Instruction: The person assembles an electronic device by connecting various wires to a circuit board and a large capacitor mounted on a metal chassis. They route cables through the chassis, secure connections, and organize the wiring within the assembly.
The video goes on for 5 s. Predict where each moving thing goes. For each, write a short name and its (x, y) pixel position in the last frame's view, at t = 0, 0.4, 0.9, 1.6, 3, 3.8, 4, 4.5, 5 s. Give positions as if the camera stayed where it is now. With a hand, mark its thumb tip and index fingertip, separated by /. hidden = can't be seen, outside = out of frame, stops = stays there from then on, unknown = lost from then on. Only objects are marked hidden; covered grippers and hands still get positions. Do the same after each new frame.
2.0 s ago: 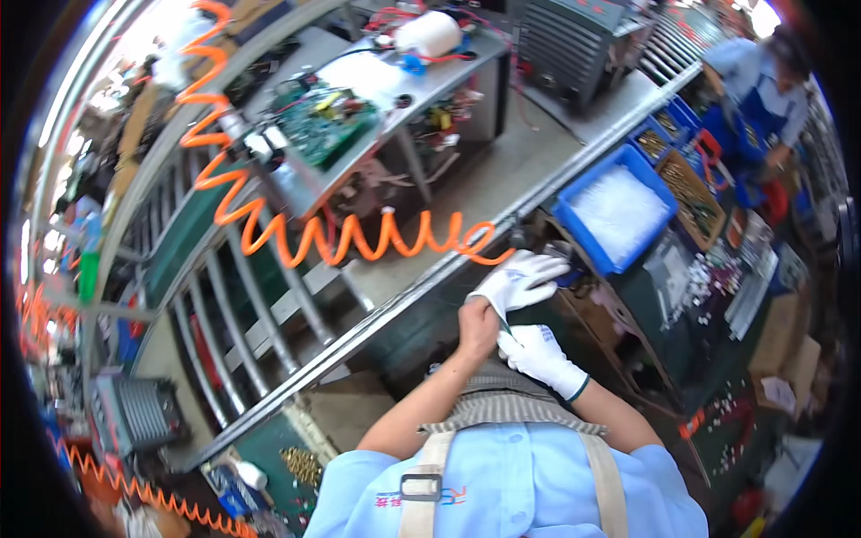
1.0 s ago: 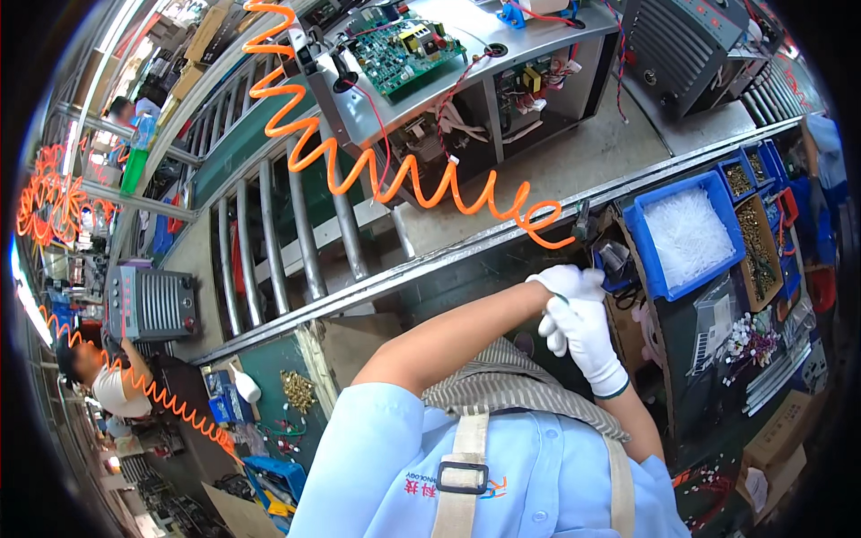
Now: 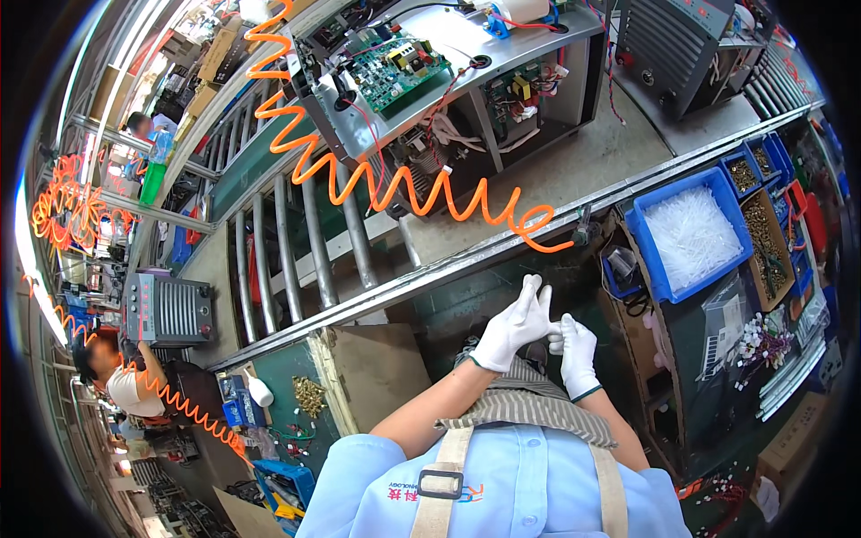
open metal chassis with circuit board: (447, 87) (447, 87) (447, 87) (447, 87) (455, 62) (448, 65) (455, 62) (430, 33) (430, 33)
twisted red and black wire with white plug: (436, 114) (436, 114) (436, 114) (436, 114) (436, 114) (436, 114) (436, 114) (471, 86) (510, 58)
single red wire: (375, 137) (375, 137) (375, 137) (375, 137) (375, 137) (375, 137) (375, 137) (349, 115) (389, 31)
thin white cable with connector: hidden hidden hidden hidden (429, 74) (429, 74) (429, 74) (411, 130) (491, 70)
left hand: (544, 315)/(541, 283) (483, 277)/(497, 260) (475, 267)/(486, 263) (424, 245)/(445, 240) (385, 193)/(379, 180) (366, 198)/(363, 192) (372, 195)/(368, 192) (392, 192)/(384, 174) (363, 63)/(359, 47)
right hand: (565, 316)/(553, 326) (533, 327)/(536, 320) (496, 337)/(491, 348) (427, 316)/(428, 309) (724, 87)/(719, 71) (693, 76)/(698, 60) (476, 101)/(472, 43) (457, 97)/(442, 78) (532, 50)/(519, 46)

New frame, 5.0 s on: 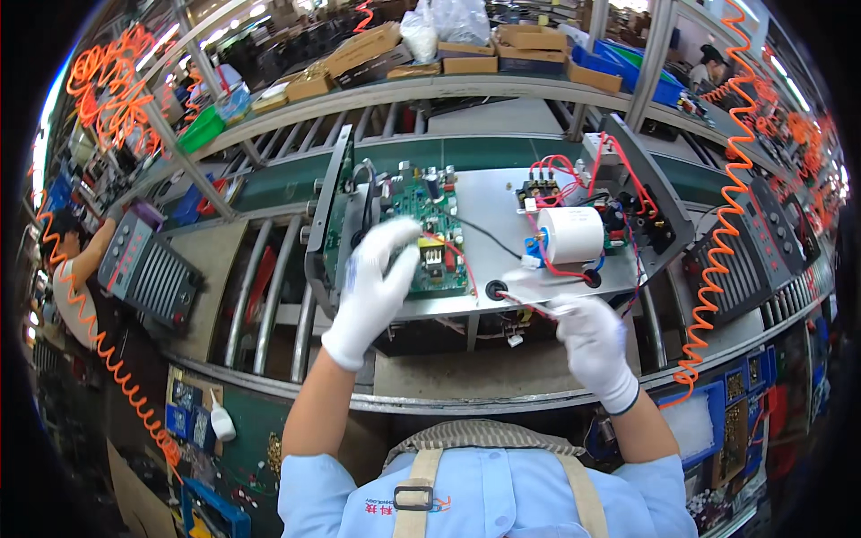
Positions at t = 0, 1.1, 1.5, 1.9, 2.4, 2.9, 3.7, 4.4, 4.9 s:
twisted red and black wire with white plug: (541, 309) (513, 292) (451, 361) (417, 321) (449, 329) (492, 372) (433, 333) (439, 365) (443, 368)
single red wire: (451, 245) (427, 242) stops
thin white cable with connector: (525, 276) (498, 274) (488, 273) (487, 258) (485, 258) (472, 289) (390, 314) (391, 331) (393, 336)
left hand: (414, 255)/(418, 230) (454, 317)/(445, 303) (403, 358)/(410, 348) (373, 305)/(353, 252) (369, 320)/(358, 283) (374, 332)/(372, 314) (371, 277)/(368, 261) (365, 280)/(365, 259) (367, 274)/(372, 253)
right hand: (561, 319)/(552, 312) (486, 266)/(475, 263) (448, 355)/(429, 335) (428, 311)/(428, 308) (451, 316)/(433, 295) (471, 337)/(460, 313) (427, 329)/(425, 315) (443, 355)/(436, 333) (440, 352)/(437, 333)

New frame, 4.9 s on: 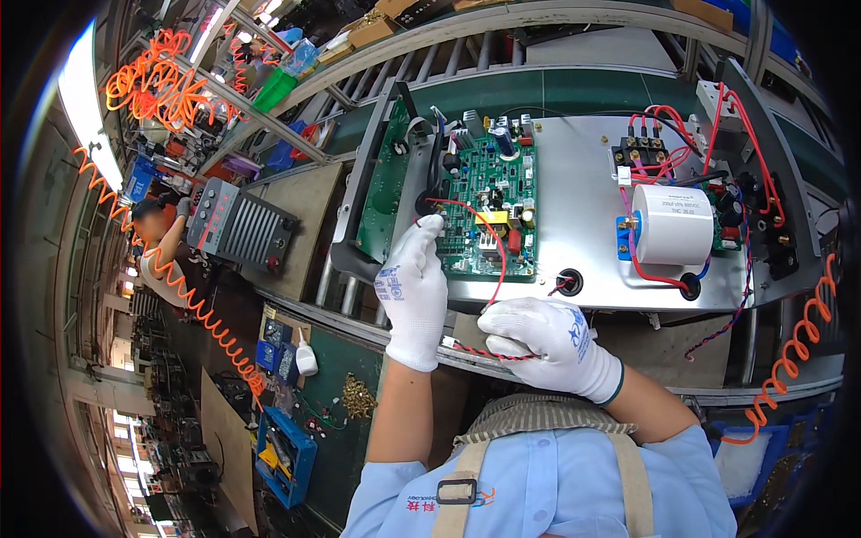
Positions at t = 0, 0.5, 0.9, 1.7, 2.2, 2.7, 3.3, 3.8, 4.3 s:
twisted red and black wire with white plug: (500, 356) (509, 347) (507, 345) (560, 332) (617, 238) (594, 212) (574, 270) hidden hidden
thin white cable with connector: (464, 304) (548, 272) (546, 271) (551, 263) hidden hidden hidden hidden hidden
left hand: (429, 244)/(435, 220) (429, 248)/(436, 222) (429, 246)/(436, 217) (432, 246)/(438, 211) (432, 263)/(430, 228) (441, 248)/(437, 199) (523, 299)/(510, 278) (445, 291)/(483, 301) (429, 301)/(463, 293)
right hand: (492, 347)/(489, 328) (499, 344)/(494, 321) (499, 344)/(492, 320) (537, 347)/(519, 318) (610, 272)/(589, 237) (604, 225)/(606, 210) (554, 258)/(557, 246) (474, 299)/(467, 295) (475, 253)/(479, 247)

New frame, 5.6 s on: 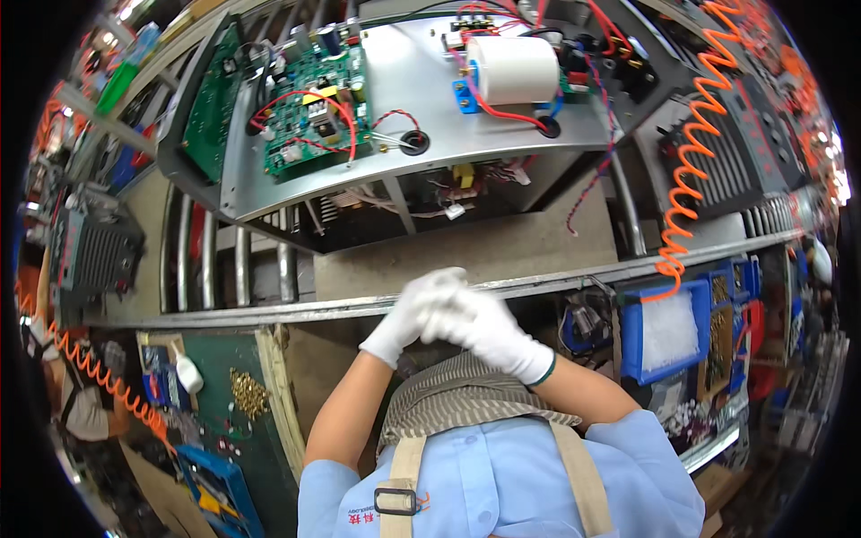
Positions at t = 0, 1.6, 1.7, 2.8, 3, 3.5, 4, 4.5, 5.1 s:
green wire with white plugs: hidden hidden hidden hidden hidden hidden (231, 440) (208, 439) (234, 467)
left hand: (444, 282)/(460, 274) (440, 182)/(441, 188) (439, 181)/(442, 188) (430, 173)/(429, 177) (425, 190)/(408, 183) (430, 192)/(430, 186) (338, 413)/(330, 409) (228, 424)/(234, 426) (308, 470)/(310, 473)
right hand: (431, 324)/(420, 307) (494, 162)/(494, 175) (494, 164)/(498, 174) (485, 161)/(488, 161) (483, 170)/(487, 166) (480, 174)/(481, 164) (491, 247)/(482, 222) (287, 434)/(280, 425) (215, 423)/(223, 432)

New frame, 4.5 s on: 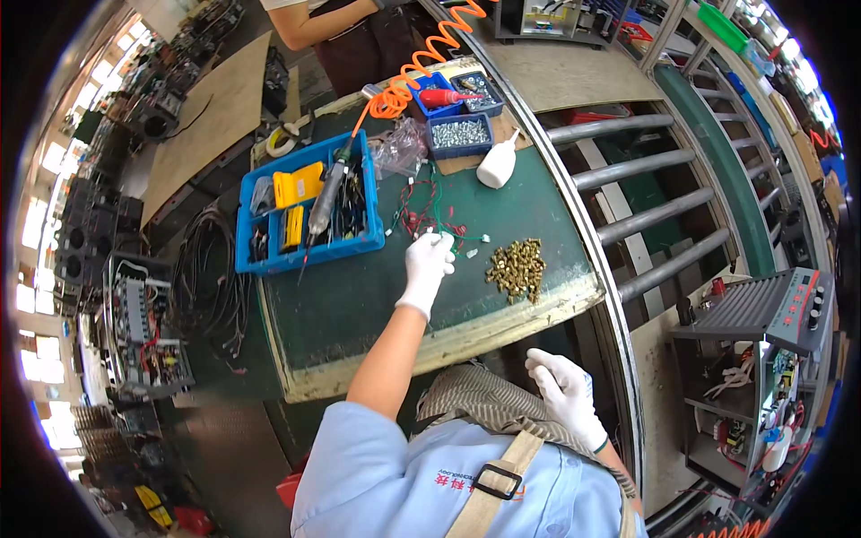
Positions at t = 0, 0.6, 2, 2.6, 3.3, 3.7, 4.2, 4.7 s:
green wire with white plugs: (447, 231) (487, 328) hidden hidden hidden hidden hidden hidden
left hand: (451, 240)/(447, 246) (455, 375)/(441, 371) (718, 436)/(721, 429) (712, 435)/(718, 425) (702, 431)/(715, 424) (572, 373)/(577, 342) (530, 301)/(519, 244) (477, 281)/(471, 250)
right hand: (538, 372)/(535, 354) (513, 267)/(493, 274) (729, 430)/(725, 435) (726, 419)/(725, 423) (705, 434)/(709, 429) (593, 448)/(586, 445) (544, 268)/(554, 248) (573, 296)/(574, 280)

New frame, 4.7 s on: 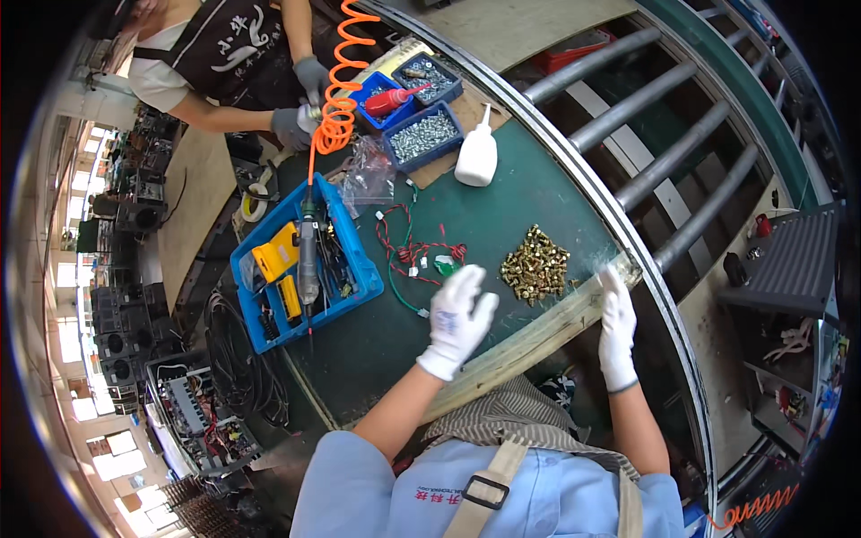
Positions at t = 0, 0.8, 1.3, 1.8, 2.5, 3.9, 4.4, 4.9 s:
green wire with white plugs: hidden (771, 412) (773, 439) (792, 432) (807, 393) (817, 375) (821, 377) hidden
left hand: (497, 302)/(481, 269) (732, 424)/(765, 399) (753, 420)/(755, 414) (786, 432)/(800, 415) (816, 394)/(822, 395) (800, 387)/(821, 366) (810, 381)/(818, 375) (827, 368)/(828, 340)
right hand: (608, 294)/(607, 271) (761, 419)/(753, 409) (740, 437)/(745, 429) (785, 447)/(786, 437) (799, 387)/(804, 376) (820, 381)/(819, 379) unknown

